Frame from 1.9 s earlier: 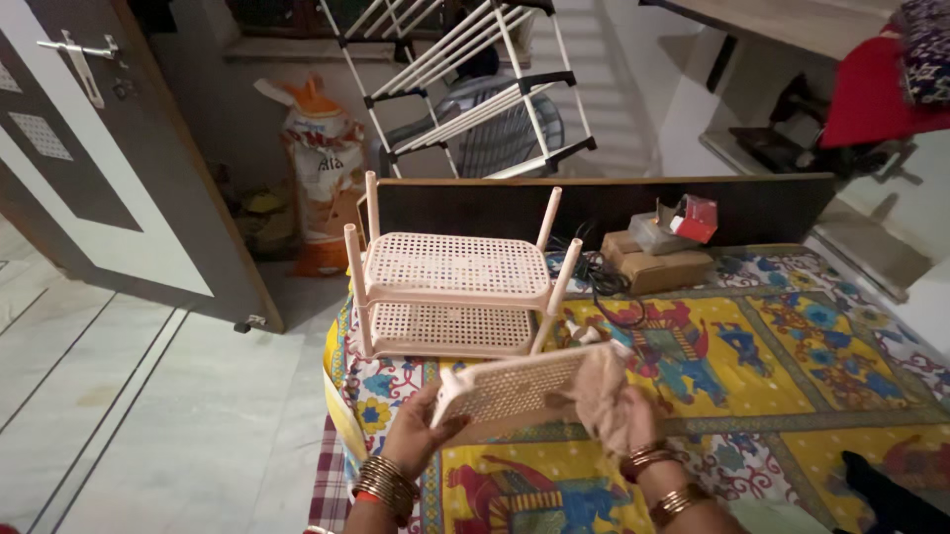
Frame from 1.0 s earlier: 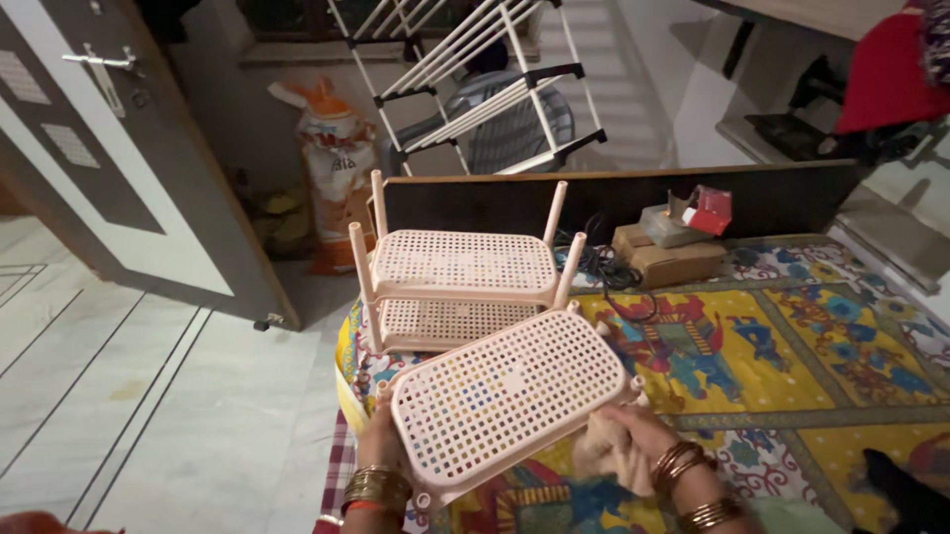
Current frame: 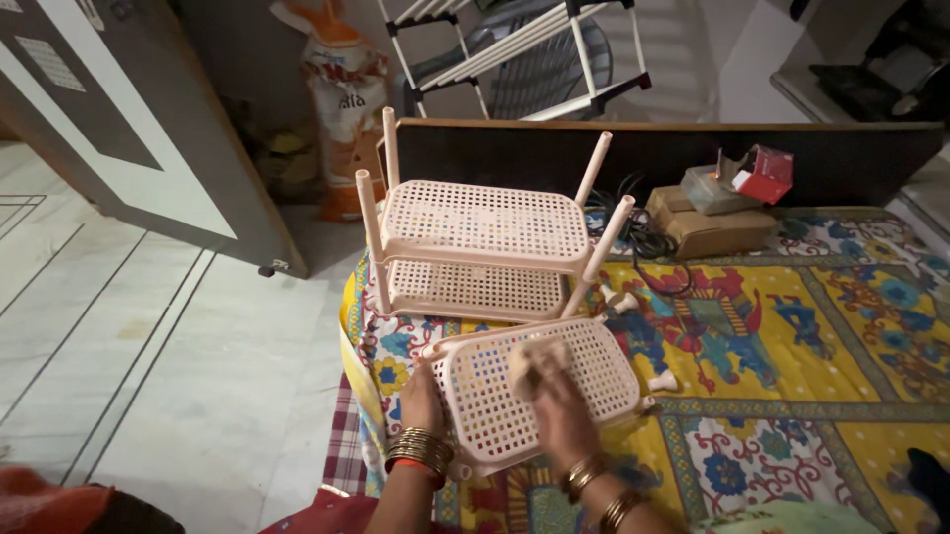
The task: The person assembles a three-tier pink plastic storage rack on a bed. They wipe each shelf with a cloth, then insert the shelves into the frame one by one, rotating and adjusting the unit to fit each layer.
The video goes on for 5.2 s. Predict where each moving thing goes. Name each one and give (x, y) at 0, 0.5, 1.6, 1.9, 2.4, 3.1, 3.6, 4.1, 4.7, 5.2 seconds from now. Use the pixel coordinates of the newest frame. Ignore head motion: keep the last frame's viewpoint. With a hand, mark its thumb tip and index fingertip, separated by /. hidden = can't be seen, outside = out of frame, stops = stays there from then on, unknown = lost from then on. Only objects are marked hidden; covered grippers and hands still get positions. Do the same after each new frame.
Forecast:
pink perforated plastic shelf: (537, 390) (536, 388) (558, 393) (567, 385) (575, 387) (579, 388) (587, 403) (588, 403) (551, 411) (555, 407)
beige cloth: (536, 365) (565, 349) (601, 336) (520, 369) (498, 395) (507, 420) (502, 448) (510, 443) (621, 415) (653, 370)
left hand: (417, 356)/(445, 375) (422, 357)/(449, 374) (460, 360)/(489, 385) (452, 360)/(482, 378) (452, 353)/(477, 378) (453, 355)/(480, 390) (462, 356)/(472, 391) (466, 359)/(471, 396) (461, 356)/(467, 394) (436, 357)/(448, 371)
right hand: (539, 392)/(527, 378) (563, 377)/(555, 358) (595, 357)/(595, 326) (528, 369)/(529, 340) (477, 376)/(470, 344) (453, 325)/(485, 340) (470, 350)/(475, 355) (489, 348)/(503, 371) (619, 332)/(624, 357) (688, 300)/(680, 311)

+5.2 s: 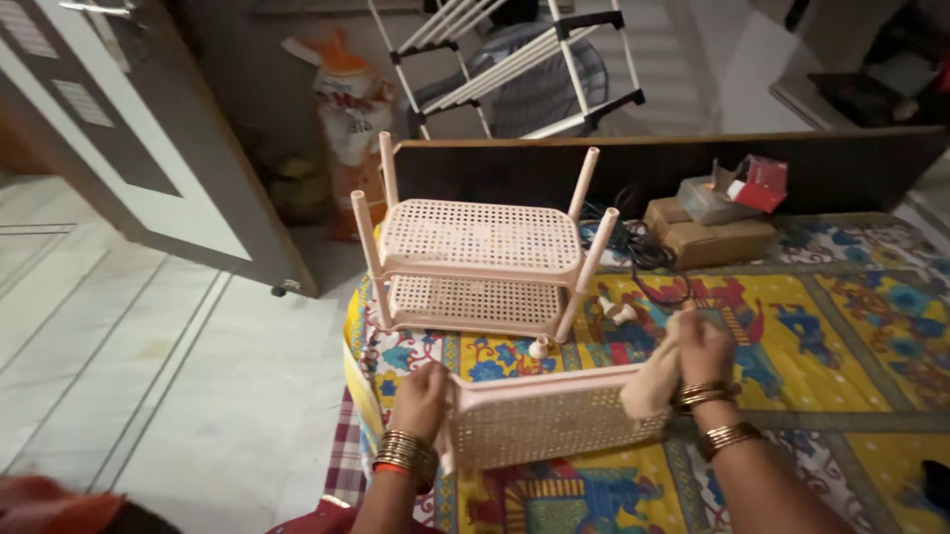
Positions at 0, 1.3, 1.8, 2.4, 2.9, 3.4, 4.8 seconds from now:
pink perforated plastic shelf: (555, 414) (632, 400) (603, 368) (615, 372) (596, 342) (589, 346) (595, 361)
beige cloth: (655, 378) (652, 415) (645, 388) (641, 388) (643, 353) (621, 375) (610, 394)
left hand: (439, 366)/(451, 379) (606, 268)/(613, 298) (578, 282)/(584, 329) (579, 284)/(583, 329) (537, 275)/(543, 322) (536, 280)/(546, 328) (543, 285)/(549, 331)
right hand: (686, 308)/(681, 319) (641, 277)/(628, 258) (643, 265)/(647, 286) (631, 291)/(626, 280) (677, 255)/(677, 290) (634, 272)/(625, 279) (603, 288)/(592, 279)

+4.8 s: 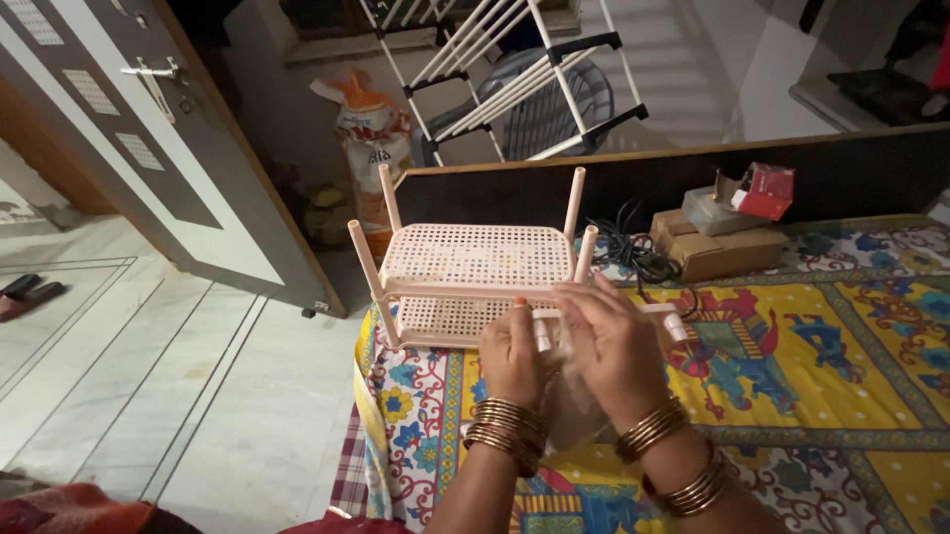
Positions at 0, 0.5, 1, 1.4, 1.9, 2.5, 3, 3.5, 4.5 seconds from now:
pink perforated plastic shelf: (567, 374) (548, 364) (564, 361) (662, 391) (580, 397) (568, 393) (653, 388) (595, 389) (576, 398)
beige cloth: (573, 403) (684, 339) (620, 383) (581, 425) (596, 419) (576, 412) (566, 410) (638, 408) (589, 417)
left hand: (517, 303)/(526, 346) (464, 309)/(486, 336) (497, 301)/(509, 316) (557, 309)/(554, 331) (512, 323)/(518, 340) (496, 327)/(503, 341) (538, 316)/(535, 332) (539, 302)/(534, 316) (522, 327)/(516, 342)
right hand: (564, 304)/(557, 297) (678, 270)/(646, 292) (658, 263)/(636, 307) (574, 302)/(571, 313) (600, 318)/(608, 348) (569, 328)/(579, 350) (568, 326)/(571, 325) (665, 331)/(660, 336) (601, 334)/(599, 349)

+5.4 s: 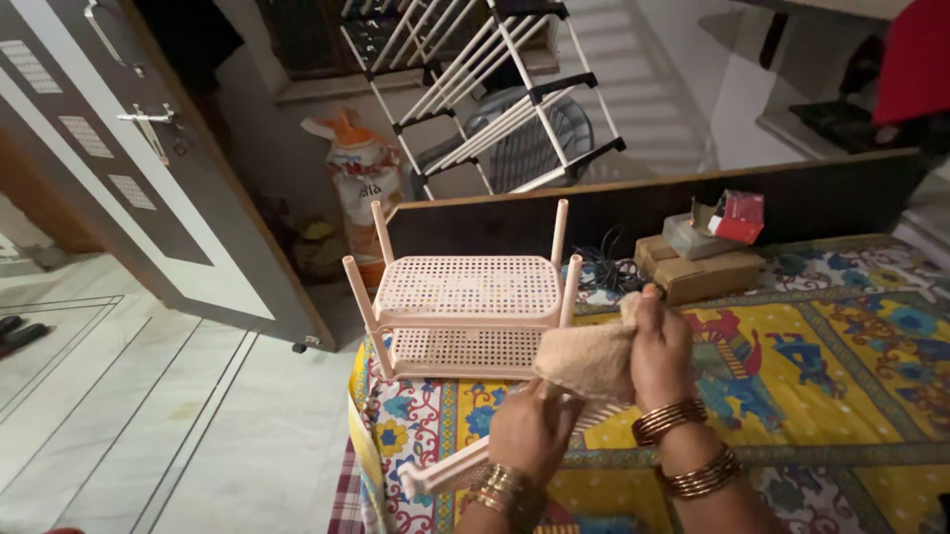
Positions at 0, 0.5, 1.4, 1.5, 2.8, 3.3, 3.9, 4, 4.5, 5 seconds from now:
pink perforated plastic shelf: (579, 418) (526, 411) (505, 423) (497, 419) (490, 403) (466, 406) (459, 297) (470, 277) (477, 210) (481, 224)
beige cloth: (589, 356) (580, 354) (511, 363) (503, 383) (528, 493) (560, 482) (616, 360) (625, 330) (599, 264) (600, 283)
left hand: (576, 396)/(555, 393) (497, 371)/(509, 353) (488, 338)/(503, 338) (474, 334)/(486, 338) (442, 332)/(467, 332) (361, 363)/(397, 342) (301, 344)/(337, 332) (324, 332)/(351, 325) (351, 245)/(375, 245) (358, 250)/(377, 260)
right hand: (655, 290)/(633, 306) (592, 256)/(570, 278) (495, 374)/(496, 347) (487, 402)/(486, 378) (509, 439)/(521, 411) (510, 433)/(519, 412) (629, 351)/(642, 315) (640, 326)/(652, 298) (608, 261)/(618, 239) (613, 273)/(627, 245)

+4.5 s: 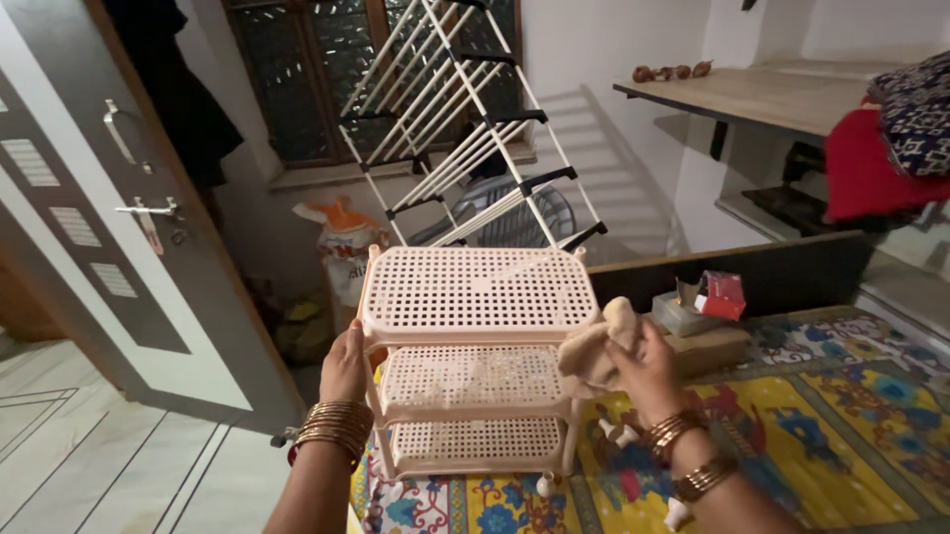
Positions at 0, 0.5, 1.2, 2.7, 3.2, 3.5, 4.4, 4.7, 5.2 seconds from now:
pink perforated plastic shelf: (479, 292) (483, 306) (503, 319) (491, 346) (515, 381) (504, 379) (513, 364) (515, 362) (520, 372)
beige cloth: (598, 346) (600, 364) (617, 417) (663, 518) (677, 522) (691, 445) (697, 459) (697, 455) (687, 464)
pink two-tier rack frame: (475, 398) (475, 398) (497, 429) (483, 443) (510, 495) (502, 494) (516, 479) (517, 477) (522, 486)
left hand: (354, 325)/(375, 325) (359, 330)/(374, 340) (367, 366)/(382, 356) (347, 388)/(368, 375) (353, 413)/(380, 400) (342, 413)/(360, 402) (361, 412)/(369, 390) (373, 418)/(373, 395) (378, 427)/(380, 400)
right hand: (608, 343)/(615, 321) (613, 355)/(623, 327) (625, 406)/(629, 389) (659, 508)/(644, 482) (668, 472)/(678, 462) (693, 416)/(688, 421) (675, 427)/(668, 401) (680, 424)/(672, 401) (668, 420)/(671, 413)

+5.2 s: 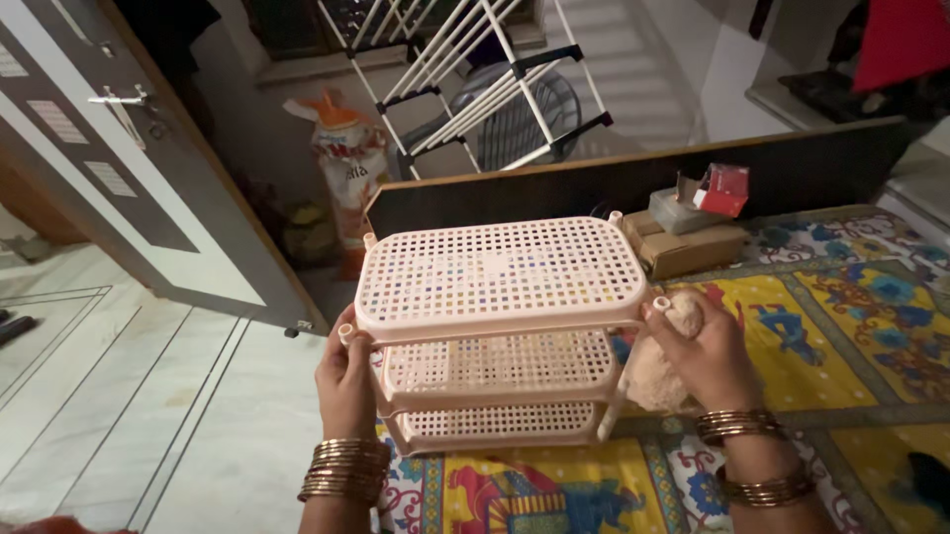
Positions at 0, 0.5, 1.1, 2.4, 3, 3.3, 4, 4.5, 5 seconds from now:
beige cloth: (663, 356) (665, 362) (659, 355) (655, 361) (698, 383) (667, 383) (675, 388) stops
left hand: (357, 329)/(360, 304) (348, 321)/(365, 304) (349, 330)/(359, 308) (324, 329)/(349, 310) (609, 334)/(595, 249) (663, 339)/(694, 280) (658, 342)/(676, 294) (688, 348)/(680, 273) (621, 283)/(593, 235)
right hand: (649, 316)/(654, 309) (656, 320)/(656, 317) (657, 308)/(662, 312) (639, 319)/(651, 323) (690, 355)/(675, 319) (658, 348)/(666, 320) (671, 351)/(664, 325) (679, 337)/(663, 325) (675, 343)/(666, 338)

